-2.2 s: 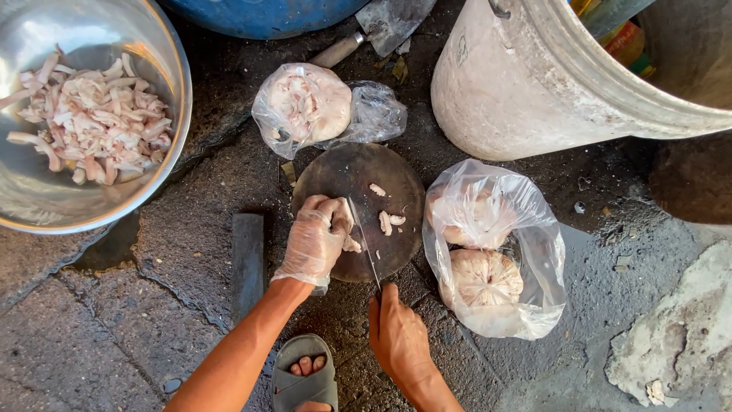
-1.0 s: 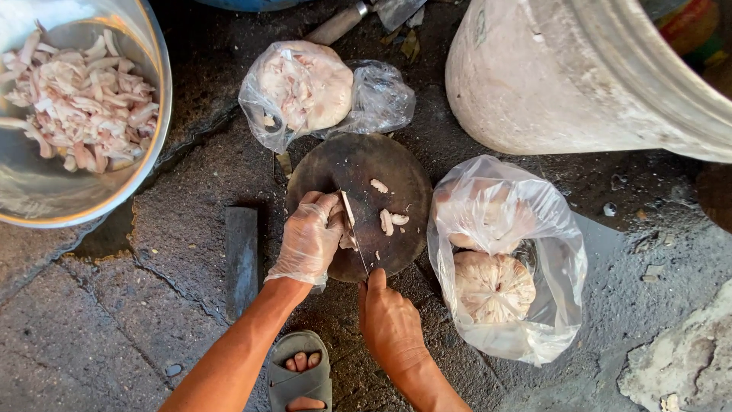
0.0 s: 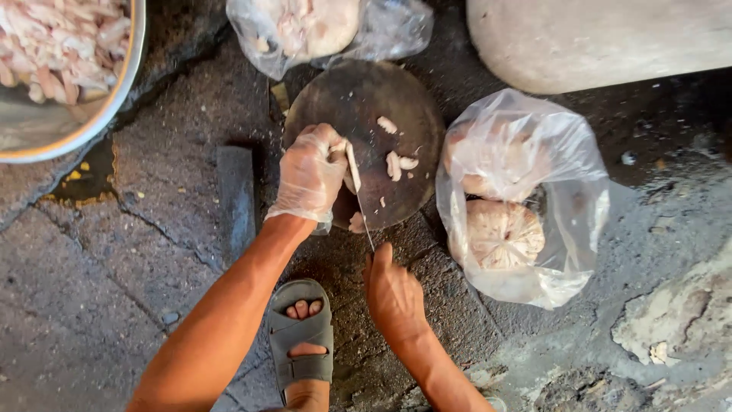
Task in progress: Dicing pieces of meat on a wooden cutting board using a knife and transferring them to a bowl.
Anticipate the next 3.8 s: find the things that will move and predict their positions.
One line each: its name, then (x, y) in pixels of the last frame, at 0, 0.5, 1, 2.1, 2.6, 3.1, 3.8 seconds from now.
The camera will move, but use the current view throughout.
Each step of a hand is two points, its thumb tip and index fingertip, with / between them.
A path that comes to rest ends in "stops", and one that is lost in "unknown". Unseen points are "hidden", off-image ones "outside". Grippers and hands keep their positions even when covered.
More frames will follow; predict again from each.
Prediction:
kitchen knife with dark handle: (364, 220) (384, 207) (386, 217) (364, 181) (354, 135) (393, 171) (386, 224)
pale chunk of meat: (345, 162) (346, 149) (364, 147) (354, 159) stops
small pale scrap of meat: (357, 223) (357, 223) (357, 223) (357, 223) (357, 223) (357, 223) (332, 190)
left hand: (335, 151)/(341, 149) (341, 152)/(346, 137) (363, 152)/(371, 133) (345, 161)/(357, 148) (347, 149)/(351, 146) (341, 145)/(338, 118) (333, 187)/(339, 182)
right hand: (370, 261)/(373, 271) (390, 258)/(391, 262) (392, 267)/(394, 277) (372, 232)/(373, 240) (355, 186)/(370, 190) (397, 221)/(395, 222) (394, 278)/(395, 281)

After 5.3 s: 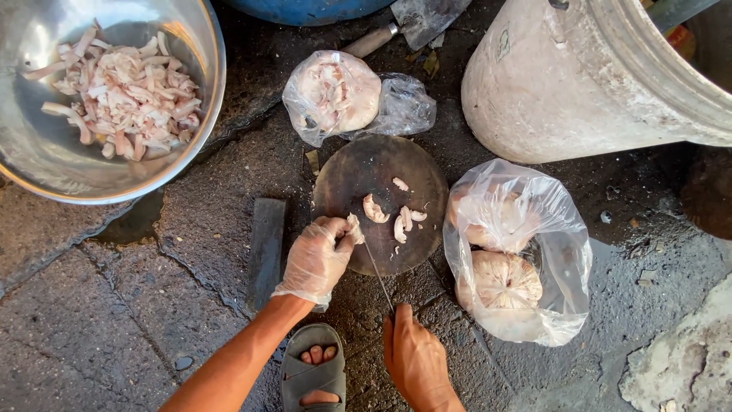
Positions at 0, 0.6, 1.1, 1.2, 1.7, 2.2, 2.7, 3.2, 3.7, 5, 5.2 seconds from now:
kitchen knife with dark handle: (379, 276) (377, 274) (357, 219) (357, 224) (392, 278) (437, 282) (415, 337) (405, 337) (433, 265) (381, 290) (396, 280)
pale chunk of meat: (374, 209) (374, 209) (374, 209) (374, 209) (374, 209) (374, 209) (374, 209) (374, 209) (374, 209) (362, 220) (364, 219)
small pale scrap of meat: (355, 230) (356, 226) (354, 231) (354, 230) (351, 231) (396, 282) (395, 283) (394, 229) (394, 172) stops
left hand: (354, 237)/(351, 231) (351, 234)/(355, 231) (350, 230)/(353, 231) (350, 229)/(353, 232) (345, 228)/(346, 227) (373, 247)/(375, 220) (386, 294)/(398, 280) (372, 289)/(382, 279) (373, 193)/(398, 181) (361, 214)/(365, 196) (359, 216)/(356, 213)
right hand: (389, 319)/(391, 325) (384, 313)/(394, 316) (364, 263)/(369, 273) (366, 267)/(371, 272) (412, 324)/(425, 321) (437, 334)/(440, 341) (425, 372)/(416, 397) (423, 372)/(416, 396) (436, 311)/(418, 325) (389, 336)/(391, 345) (400, 330)/(402, 344)

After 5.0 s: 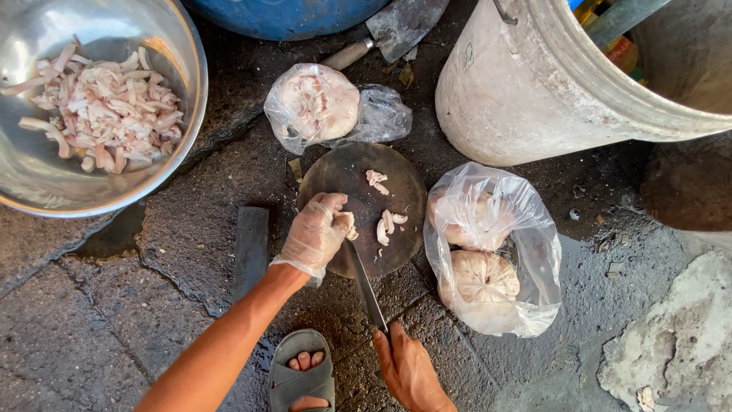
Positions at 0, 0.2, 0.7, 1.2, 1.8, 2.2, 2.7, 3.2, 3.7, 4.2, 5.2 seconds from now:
kitchen knife with dark handle: (367, 292) (381, 282) (376, 260) (388, 254) (378, 265) (375, 260) (372, 264) (366, 244) (374, 267) (377, 262) (363, 256)
left hand: (345, 219)/(349, 201) (343, 221)/(340, 218) (346, 237)/(347, 228) (345, 230)/(346, 229) (355, 238)/(348, 227) (352, 230)/(353, 213) (348, 228)/(350, 216) (347, 224)/(352, 212) (347, 219)/(353, 208) (352, 228)/(351, 218) (344, 228)/(348, 212)
right hand: (376, 337)/(379, 346) (387, 330)/(390, 344) (387, 300)/(391, 310) (395, 299)/(395, 311) (381, 295)/(385, 305) (381, 294)/(386, 304) (378, 297)/(385, 308) (373, 281)/(378, 282) (379, 304)/(385, 311) (383, 302)/(382, 311) (370, 297)/(377, 300)

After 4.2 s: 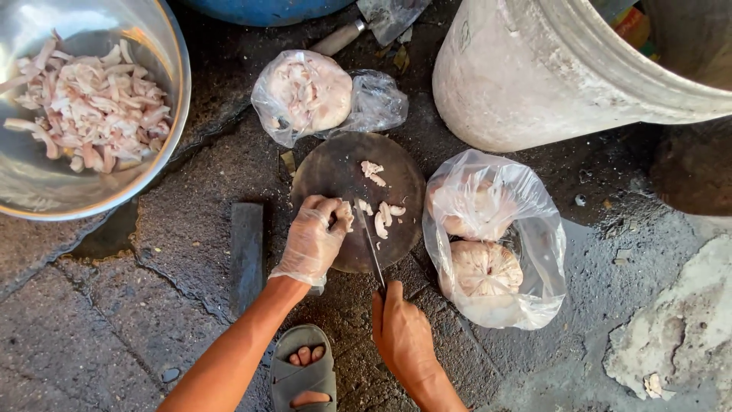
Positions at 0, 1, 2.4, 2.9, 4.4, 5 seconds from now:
kitchen knife with dark handle: (373, 254) (359, 248) (371, 259) (361, 284) (349, 236) (342, 245)
pale chunk of meat: (344, 214) (344, 213) (330, 225) (331, 222) stops
left hand: (346, 220)/(345, 209) (338, 220)/(342, 204) (315, 226)/(330, 203) (327, 210)/(331, 201) (331, 229)/(327, 203) (323, 225)/(323, 203)
right hand: (380, 295)/(379, 304) (366, 290)/(374, 292) (374, 306)/(376, 309) (367, 322)/(367, 327) (358, 284)/(360, 276) (349, 290)/(356, 281)

